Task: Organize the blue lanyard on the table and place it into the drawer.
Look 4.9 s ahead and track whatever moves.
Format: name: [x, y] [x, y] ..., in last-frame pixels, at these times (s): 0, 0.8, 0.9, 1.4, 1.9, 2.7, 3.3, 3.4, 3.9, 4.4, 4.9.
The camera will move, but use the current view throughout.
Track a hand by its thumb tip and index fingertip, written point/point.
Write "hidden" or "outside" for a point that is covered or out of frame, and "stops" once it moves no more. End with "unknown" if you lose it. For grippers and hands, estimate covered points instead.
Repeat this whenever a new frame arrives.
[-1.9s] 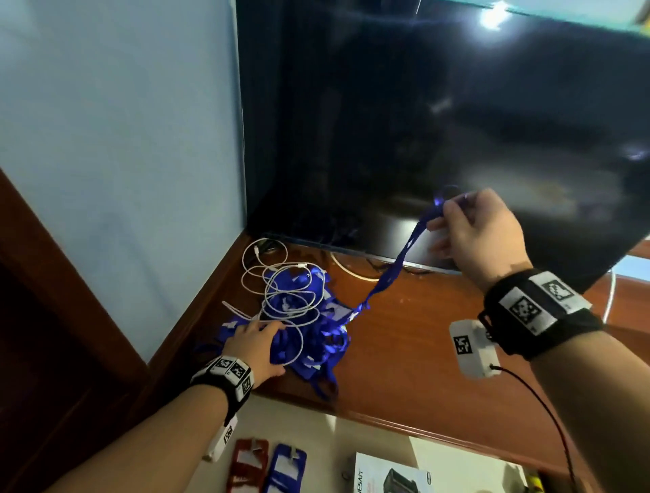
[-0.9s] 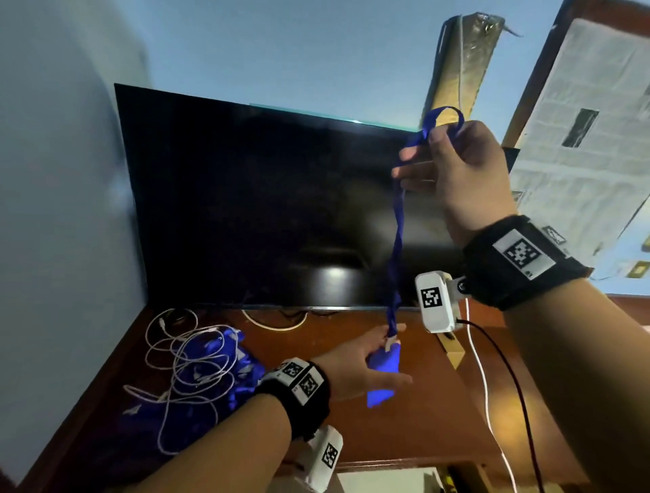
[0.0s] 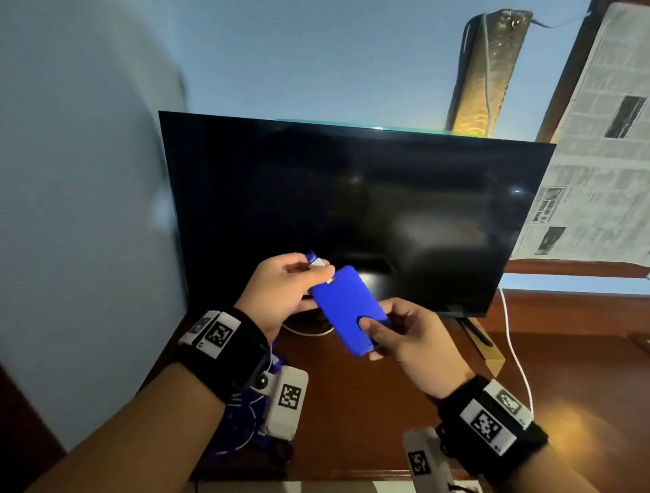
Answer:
blue lanyard with badge holder: [350, 310] [359, 289] [355, 287] [351, 293] [335, 317] [309, 355] [358, 267] [367, 259] [320, 344] [339, 305] [333, 349]
left hand: [331, 269]/[329, 273] [248, 285]/[195, 265] [259, 289]/[227, 295] [312, 305]/[335, 325] [296, 298]/[295, 314] [329, 276]/[310, 289] [315, 325]/[337, 359] [328, 343]/[345, 358] [324, 275]/[297, 296] [327, 345]/[313, 370] [328, 346]/[311, 355]
right hand: [366, 322]/[365, 319] [375, 299]/[368, 288] [378, 298]/[368, 283] [376, 307]/[366, 286] [358, 309]/[365, 276] [318, 331]/[317, 327] [386, 258]/[386, 259] [394, 251]/[396, 252] [336, 332]/[337, 325] [364, 299]/[359, 300] [341, 335]/[341, 338]

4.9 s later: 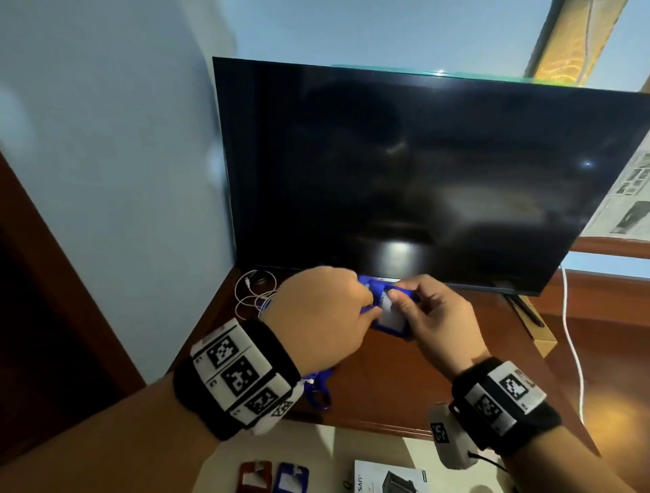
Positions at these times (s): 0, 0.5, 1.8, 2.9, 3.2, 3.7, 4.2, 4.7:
blue lanyard with badge holder: [386, 306] [350, 333] [316, 484] outside stops
blue lanyard with badge holder: hidden hidden [301, 375] [301, 375] [301, 375] [314, 377] [309, 375] [316, 400]
left hand: [385, 300]/[365, 309] [351, 301]/[353, 291] [312, 474]/[305, 481] outside/[285, 479] outside/[286, 472] outside/[280, 482] outside outside/[292, 486]
right hand: [393, 294]/[394, 296] [374, 317]/[370, 320] outside [322, 382]/[309, 368] [318, 402]/[305, 378] [345, 408]/[340, 388] [325, 405]/[318, 400] [341, 439]/[328, 412]

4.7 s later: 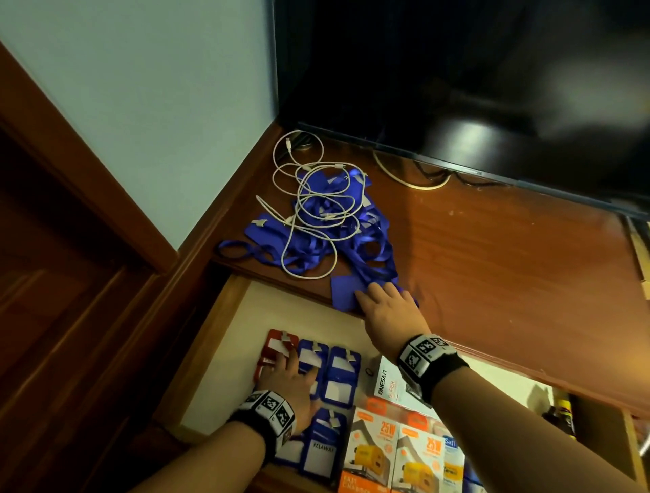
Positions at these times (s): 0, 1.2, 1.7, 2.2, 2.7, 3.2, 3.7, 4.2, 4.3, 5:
blue lanyard with badge holder: [352, 293] outside outside outside outside outside hidden [592, 151] [627, 97] [412, 323]
left hand: [319, 399]/[315, 361] [516, 107]/[501, 135] [402, 73]/[403, 88] [609, 20]/[597, 37] unknown
right hand: [374, 336]/[364, 307] outside unknown

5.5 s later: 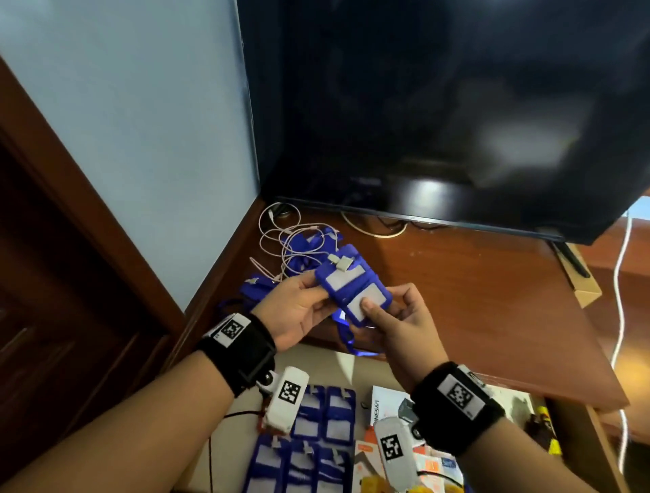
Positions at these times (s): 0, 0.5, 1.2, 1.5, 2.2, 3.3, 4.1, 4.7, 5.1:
blue lanyard with badge holder: [352, 285] [312, 372] [286, 363] stops
blue lanyard with badge holder: [360, 315] [360, 315] [355, 312] [358, 313] [389, 235] [445, 239] [486, 221] [522, 151] [384, 296]
left hand: [336, 286]/[349, 273] [300, 376]/[304, 376] [280, 357]/[276, 361] [281, 359]/[278, 361] [350, 285]/[327, 238] [560, 23]/[492, 47] [529, 161]/[455, 186] [432, 236]/[411, 266] [403, 232]/[398, 235]
right hand: [363, 304]/[381, 300] [325, 399]/[328, 405] [366, 326]/[372, 302] [365, 328]/[377, 311] [410, 225]/[412, 223] [455, 231]/[471, 234] [469, 222]/[484, 223] [540, 170]/[553, 186] [402, 287]/[410, 286]

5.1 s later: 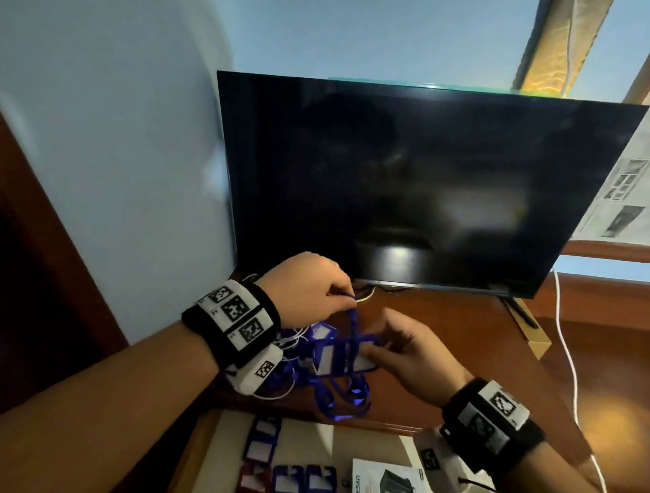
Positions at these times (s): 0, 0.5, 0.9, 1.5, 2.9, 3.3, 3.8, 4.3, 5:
blue lanyard with badge holder: [344, 356] [340, 316] [322, 333] [368, 285] [299, 410] [284, 449] [291, 439] stops
blue lanyard with badge holder: [321, 332] [321, 332] [321, 332] [321, 332] [321, 332] [321, 332] [321, 332] [321, 331] [348, 322]
left hand: [358, 299]/[355, 301] [309, 299]/[326, 288] [293, 358]/[326, 308] [348, 356]/[356, 382] [293, 410]/[299, 411] [281, 448]/[275, 454] [287, 431]/[281, 438] [278, 456]/[263, 424] [270, 452]/[265, 440]
right hand: [362, 347]/[368, 345] [365, 314]/[372, 316] [345, 319]/[348, 314] [386, 282]/[397, 287] [310, 415]/[326, 430] [334, 476]/[341, 473] [332, 423]/[332, 416] [324, 338]/[335, 322] [352, 319]/[358, 315]

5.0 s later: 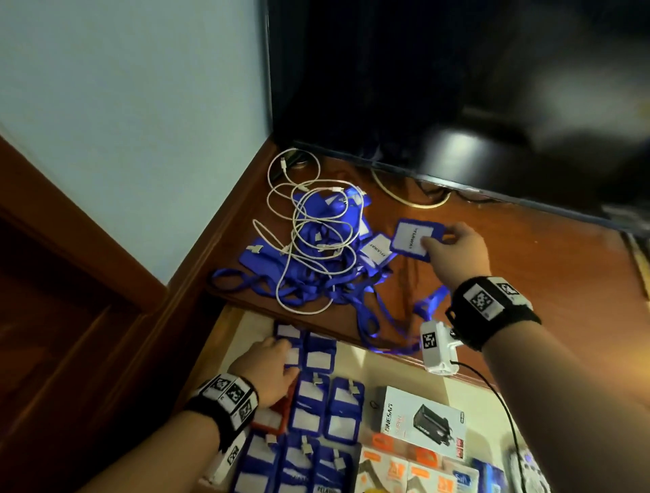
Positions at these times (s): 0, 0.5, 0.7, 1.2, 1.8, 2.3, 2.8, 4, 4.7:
blue lanyard with badge holder: [418, 240] [505, 163] [577, 133] outside outside outside outside outside [523, 346]
left hand: [298, 365]/[293, 348] [465, 180]/[462, 153] [519, 156]/[517, 159] [517, 263]/[544, 131] [518, 95]/[530, 134] unknown
right hand: [426, 237]/[435, 233] [538, 162]/[573, 129] outside outside outside outside outside outside [553, 341]/[551, 337]

